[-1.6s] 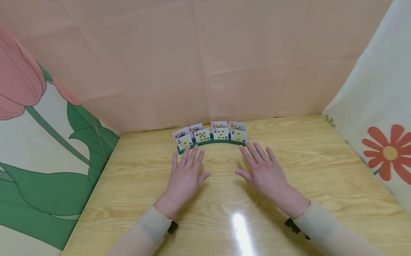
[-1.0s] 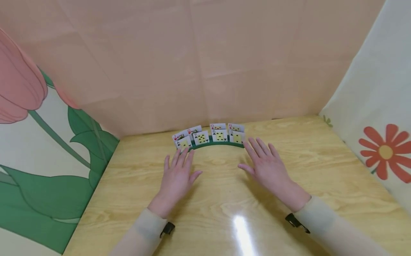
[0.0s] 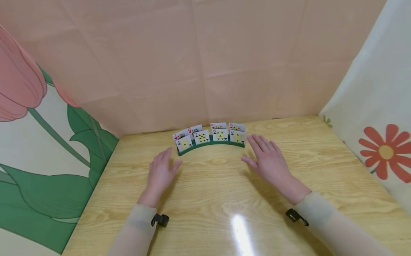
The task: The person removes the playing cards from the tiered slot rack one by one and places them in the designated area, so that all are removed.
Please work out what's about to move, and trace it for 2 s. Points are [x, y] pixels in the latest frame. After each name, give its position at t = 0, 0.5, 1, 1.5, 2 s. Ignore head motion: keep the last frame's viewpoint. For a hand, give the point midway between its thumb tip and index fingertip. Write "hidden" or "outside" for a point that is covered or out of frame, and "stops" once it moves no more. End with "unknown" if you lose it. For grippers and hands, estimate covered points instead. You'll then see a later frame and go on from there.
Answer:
right hand: [253, 148] [254, 143] [255, 140] [255, 132] [253, 127]

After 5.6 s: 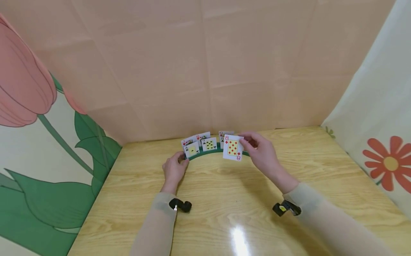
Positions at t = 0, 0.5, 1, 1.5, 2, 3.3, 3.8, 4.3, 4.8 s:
eight of diamonds card: [233, 148] [217, 163] [208, 172] [201, 175] [201, 176] stops
right hand: [247, 139] [229, 152] [218, 162] [212, 164] [211, 166] [210, 169] stops

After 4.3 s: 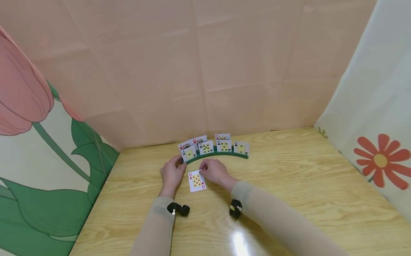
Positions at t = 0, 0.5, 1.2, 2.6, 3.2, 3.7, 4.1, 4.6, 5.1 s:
right hand: [208, 172] [208, 172] [209, 171] [227, 164] [253, 145] [258, 143] stops

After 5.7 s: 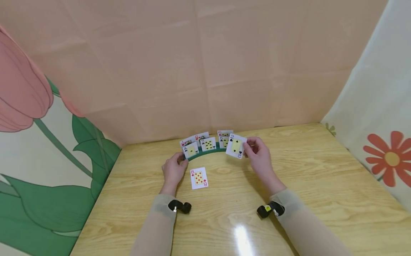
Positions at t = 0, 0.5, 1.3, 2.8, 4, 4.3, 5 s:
two of spades card: [236, 146] [222, 156] [204, 183] [204, 203] [202, 203] [202, 201] [201, 197]
right hand: [252, 142] [238, 148] [217, 173] [214, 193] [211, 190] [210, 188] [209, 184]

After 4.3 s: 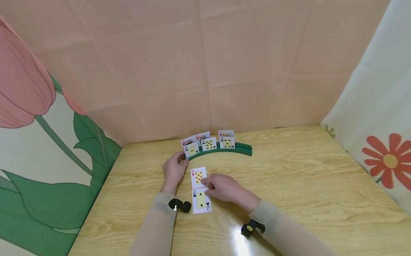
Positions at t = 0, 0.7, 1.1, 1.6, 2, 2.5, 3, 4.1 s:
eight of diamonds card: [199, 177] [200, 172] stops
two of spades card: [202, 201] [201, 196] [201, 192] stops
right hand: [211, 188] [210, 183] [210, 180] [210, 179] [215, 170] [236, 150] [245, 140] [240, 132]

